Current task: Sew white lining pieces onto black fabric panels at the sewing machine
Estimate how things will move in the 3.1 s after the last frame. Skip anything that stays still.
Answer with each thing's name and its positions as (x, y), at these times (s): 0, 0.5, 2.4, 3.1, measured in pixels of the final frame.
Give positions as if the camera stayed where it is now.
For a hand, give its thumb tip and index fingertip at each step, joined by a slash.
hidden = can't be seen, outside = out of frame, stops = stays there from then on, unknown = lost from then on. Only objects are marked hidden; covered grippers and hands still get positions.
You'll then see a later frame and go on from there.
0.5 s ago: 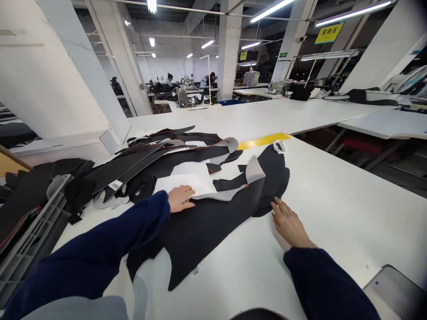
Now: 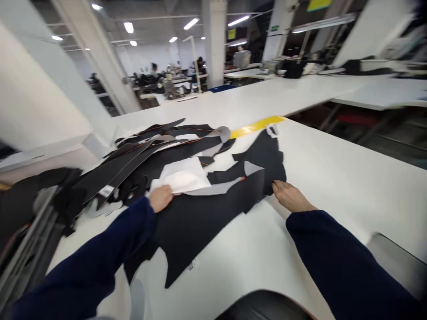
black panel assembly with white lining and gray backing: (193, 203) (261, 167) (319, 313) (312, 315)
curved black fabric panel: (266, 160) (320, 281) outside outside
left hand: (171, 191)/(171, 193) (262, 190)/(262, 168) (380, 318)/(388, 302) (389, 319)/(384, 311)
right hand: (281, 191)/(273, 186) outside/(301, 291) outside/(293, 319) outside

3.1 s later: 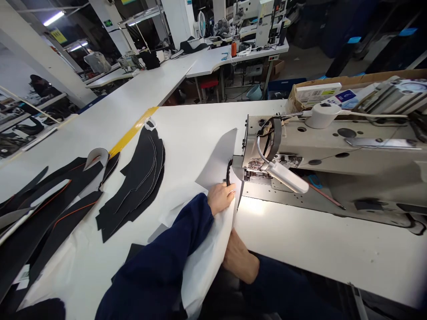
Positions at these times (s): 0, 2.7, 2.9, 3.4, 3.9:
black panel assembly with white lining and gray backing: (210, 227) (218, 198) (218, 196) (216, 188) (216, 189)
curved black fabric panel: (236, 212) hidden (247, 221) (246, 220) hidden
left hand: (233, 191)/(234, 187) (241, 213)/(244, 203) (237, 212)/(245, 203) (241, 196)/(250, 193) (230, 197)/(237, 192)

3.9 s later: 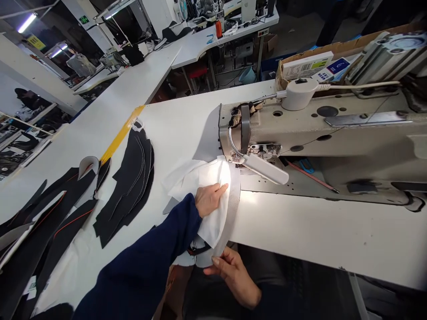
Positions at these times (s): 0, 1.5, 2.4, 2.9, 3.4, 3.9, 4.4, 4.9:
black panel assembly with white lining and gray backing: (204, 185) (203, 167) (201, 161) (202, 160) (204, 153) stops
curved black fabric panel: hidden (172, 209) (227, 198) (214, 206) (215, 199) (212, 207) (207, 205) (214, 209)
left hand: (219, 192)/(227, 185) (234, 179)/(232, 172) (223, 177)/(230, 173) (222, 189)/(232, 187) (230, 181)/(233, 178) (226, 190)/(233, 182) (218, 189)/(230, 182) (228, 188)/(233, 182)
right hand: (214, 258)/(208, 258) (205, 241)/(209, 218) (211, 233)/(218, 207) (208, 233)/(212, 211) (214, 220)/(219, 199) (215, 219)/(218, 200) (210, 217)/(215, 198) (216, 213)/(220, 197)

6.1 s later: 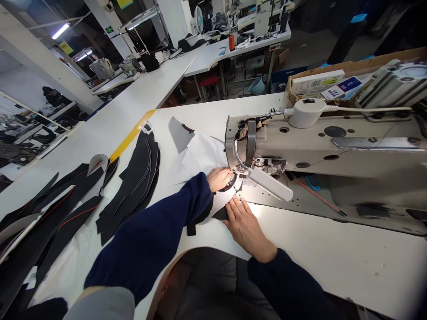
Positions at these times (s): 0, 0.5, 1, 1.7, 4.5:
black panel assembly with white lining and gray backing: (202, 162) (203, 163) (203, 161) (202, 159) outside
curved black fabric panel: (220, 213) (207, 222) (212, 221) (214, 218) hidden
left hand: (230, 176)/(233, 179) (232, 183)/(237, 181) (236, 178)/(235, 176) (234, 172)/(235, 170) (14, 254)/(23, 257)
right hand: (223, 218)/(226, 203) (223, 216)/(224, 204) (224, 208)/(225, 197) (231, 204)/(224, 195) (141, 194)/(139, 189)

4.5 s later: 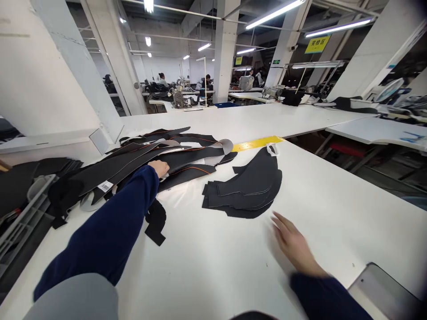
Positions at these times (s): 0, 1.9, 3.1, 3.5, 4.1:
black panel assembly with white lining and barcode tag: (177, 178) (205, 275) hidden (285, 256) (275, 298)
curved black fabric panel: (252, 180) (252, 180) hidden (328, 290) (318, 305)
left hand: (168, 166)/(164, 170) (189, 234)/(182, 241) unknown
right hand: (267, 220)/(264, 212) outside/(276, 310) unknown

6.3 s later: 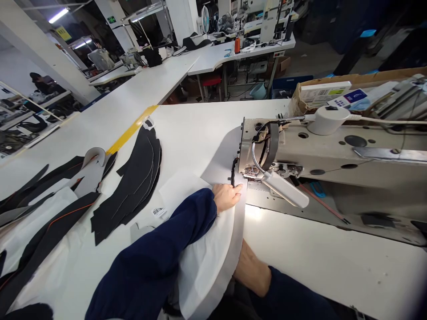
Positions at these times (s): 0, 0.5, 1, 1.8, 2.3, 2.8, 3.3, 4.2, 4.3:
black panel assembly with white lining and barcode tag: (208, 236) (209, 232) (204, 215) (208, 207) (209, 189) (208, 180) (212, 182) (211, 167) (211, 166)
curved black fabric panel: hidden hidden hidden (237, 232) hidden hidden hidden (243, 195) (244, 195)
left hand: (239, 194)/(241, 185) (240, 201)/(241, 188) (236, 224)/(240, 210) (230, 237)/(239, 222) (237, 217)/(245, 204) (240, 198)/(245, 189) (228, 213)/(239, 203) unknown
right hand: (231, 253)/(218, 240) (229, 256)/(218, 242) (214, 275)/(206, 268) (211, 280)/(209, 263) (206, 276)/(206, 252) (201, 266)/(203, 234) (194, 262)/(202, 239) (217, 236)/(222, 215) (219, 234)/(223, 214)

